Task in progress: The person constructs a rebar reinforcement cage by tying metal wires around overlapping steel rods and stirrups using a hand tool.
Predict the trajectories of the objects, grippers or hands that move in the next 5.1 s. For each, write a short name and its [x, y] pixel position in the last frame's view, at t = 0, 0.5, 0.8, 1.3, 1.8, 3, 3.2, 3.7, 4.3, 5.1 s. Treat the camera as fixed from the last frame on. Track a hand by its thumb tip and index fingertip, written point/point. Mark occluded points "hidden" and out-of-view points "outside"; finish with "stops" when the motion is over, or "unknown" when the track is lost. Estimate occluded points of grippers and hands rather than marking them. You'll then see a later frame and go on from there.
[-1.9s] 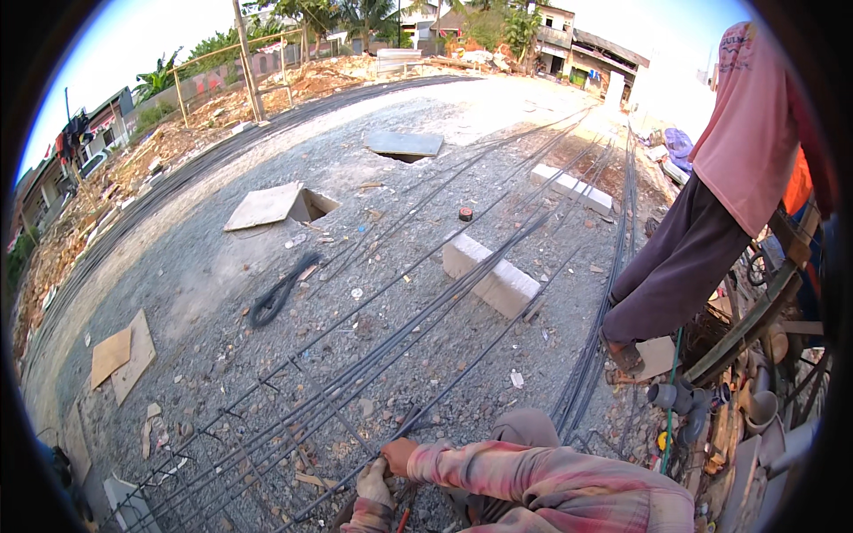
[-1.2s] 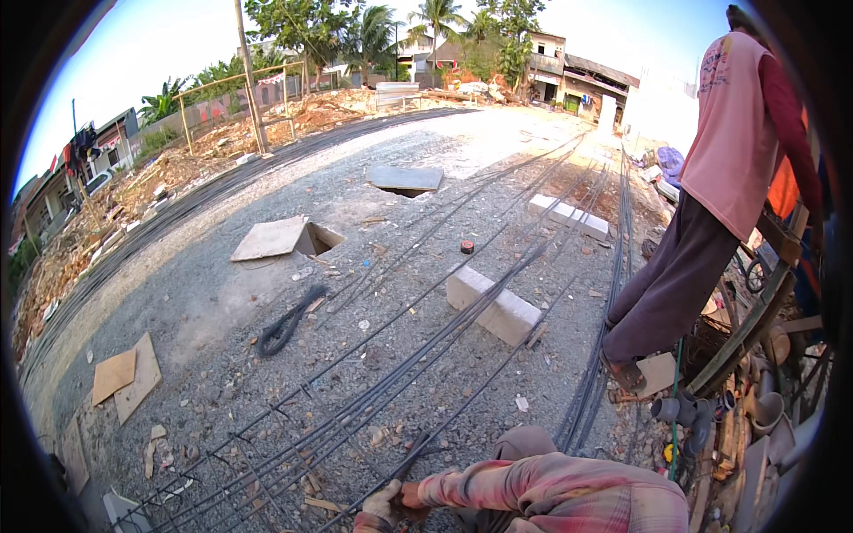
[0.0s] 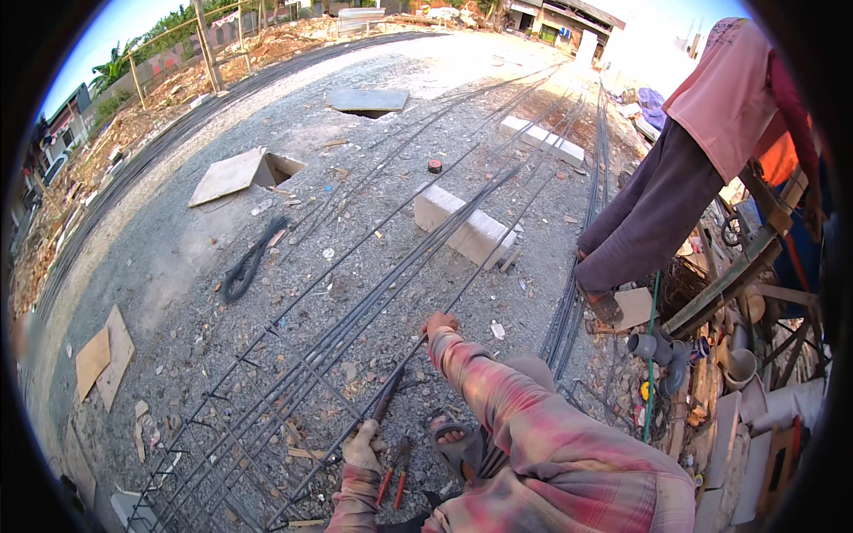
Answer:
rusty metal bar: [377, 413] [377, 413] [377, 413] [377, 413] [377, 413] [377, 413] [377, 413] [317, 464] [515, 463] [670, 529]
left hand: [371, 424]/[370, 429] [368, 421]/[370, 428] [368, 430]/[372, 434] [377, 471]/[376, 459] [383, 475]/[377, 459] [390, 474]/[384, 455] [389, 477]/[381, 458] [332, 452]/[340, 444] [306, 443]/[332, 434] [303, 439]/[328, 430]
right hand: [431, 321]/[436, 322] [394, 419]/[397, 414] [397, 460]/[400, 454] [397, 487]/[405, 481] [400, 488]/[411, 483] [398, 431]/[399, 419] [382, 406]/[375, 398] [392, 415]/[383, 406] [558, 475]/[559, 467] outside

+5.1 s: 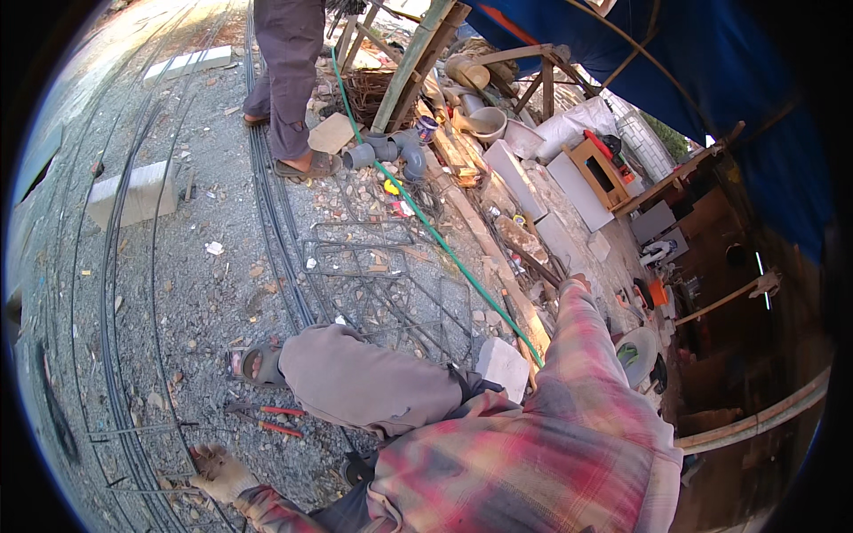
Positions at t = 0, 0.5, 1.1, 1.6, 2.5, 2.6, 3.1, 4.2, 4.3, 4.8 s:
red-handled pincers: [265, 417] [265, 417] [265, 417] [263, 408] [231, 405] [231, 404] [223, 388] [221, 389] [219, 390] [228, 409]
left hand: [190, 479]/[190, 452] [193, 472]/[198, 446] [197, 463]/[202, 444] [217, 432]/[203, 426] [218, 424]/[203, 416] [218, 423]/[202, 414] [218, 422]/[205, 410] [219, 416]/[207, 405] [220, 416]/[207, 405] [210, 405]/[208, 400]
right hand: [560, 280]/[572, 280] [317, 273]/[317, 265] [285, 418]/[262, 391] [282, 423]/[271, 400] [273, 404]/[241, 399] [275, 402]/[242, 396] [268, 380]/[239, 383] [256, 376]/[235, 380] [255, 378]/[234, 383] [242, 398]/[257, 417]

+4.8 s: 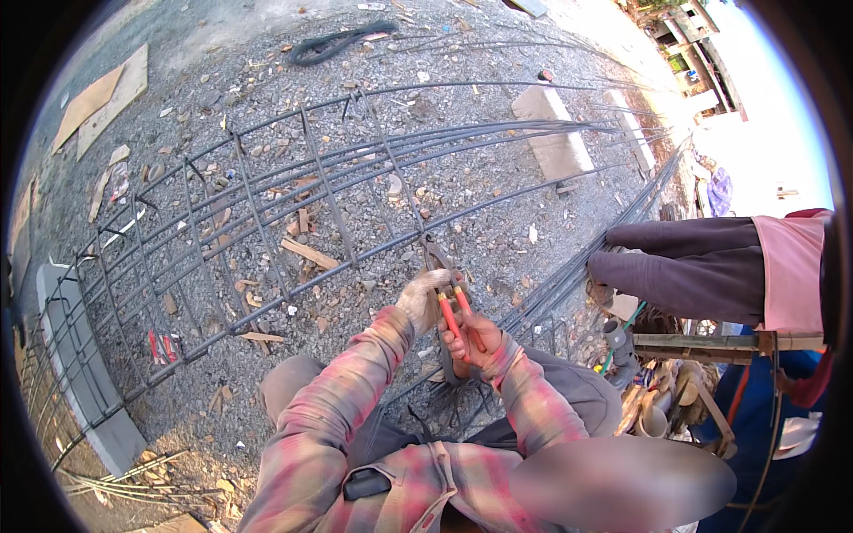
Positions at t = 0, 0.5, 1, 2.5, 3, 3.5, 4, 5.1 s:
red-handled pincers: [449, 293] [438, 278] [449, 298] stops
left hand: [445, 270]/[447, 268] [452, 264]/[456, 283] [450, 257]/[457, 280] [449, 255]/[454, 273] [446, 253]/[452, 268] [446, 258]/[450, 270] [454, 269]/[446, 270] [449, 261]/[455, 266]
right hand: [465, 309]/[440, 322] [441, 335]/[453, 317] [446, 330]/[450, 326] [452, 315]/[434, 329] [457, 320]/[446, 321] [463, 315]/[433, 327] [454, 316]/[434, 325] [486, 305]/[455, 318]

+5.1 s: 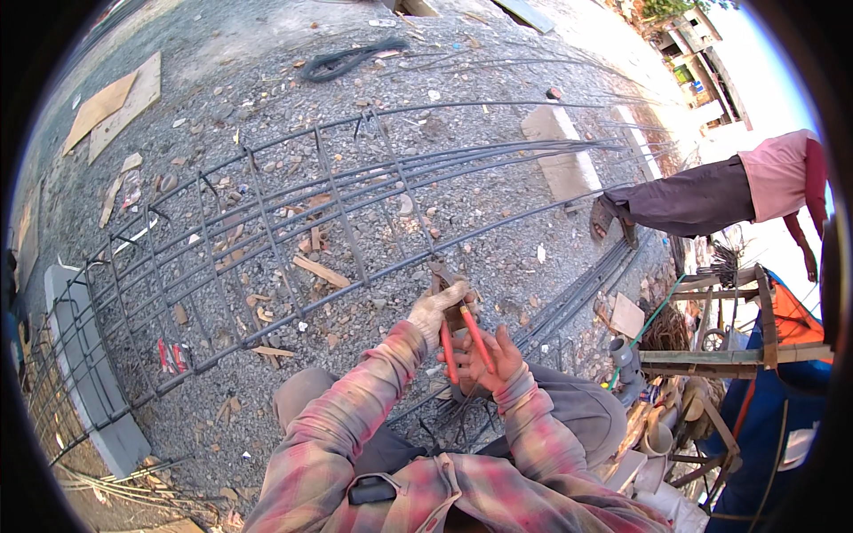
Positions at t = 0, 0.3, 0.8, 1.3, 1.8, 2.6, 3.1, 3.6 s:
red-handled pincers: [456, 320] [455, 317] [452, 317] [443, 318] [460, 325] [403, 245] [406, 182] [459, 135]
left hand: [461, 283]/[466, 288] [464, 286]/[469, 289] [463, 280]/[463, 291] [458, 284]/[456, 293] [482, 298]/[481, 293] [344, 249]/[349, 243] [354, 252]/[374, 247] [435, 272]/[428, 255]
right hand: [497, 328]/[466, 339] [452, 342]/[452, 340] [456, 343]/[457, 339] [460, 335]/[437, 342] [457, 342]/[452, 338] [406, 280]/[412, 266] [391, 242]/[382, 224] [441, 177]/[431, 169]

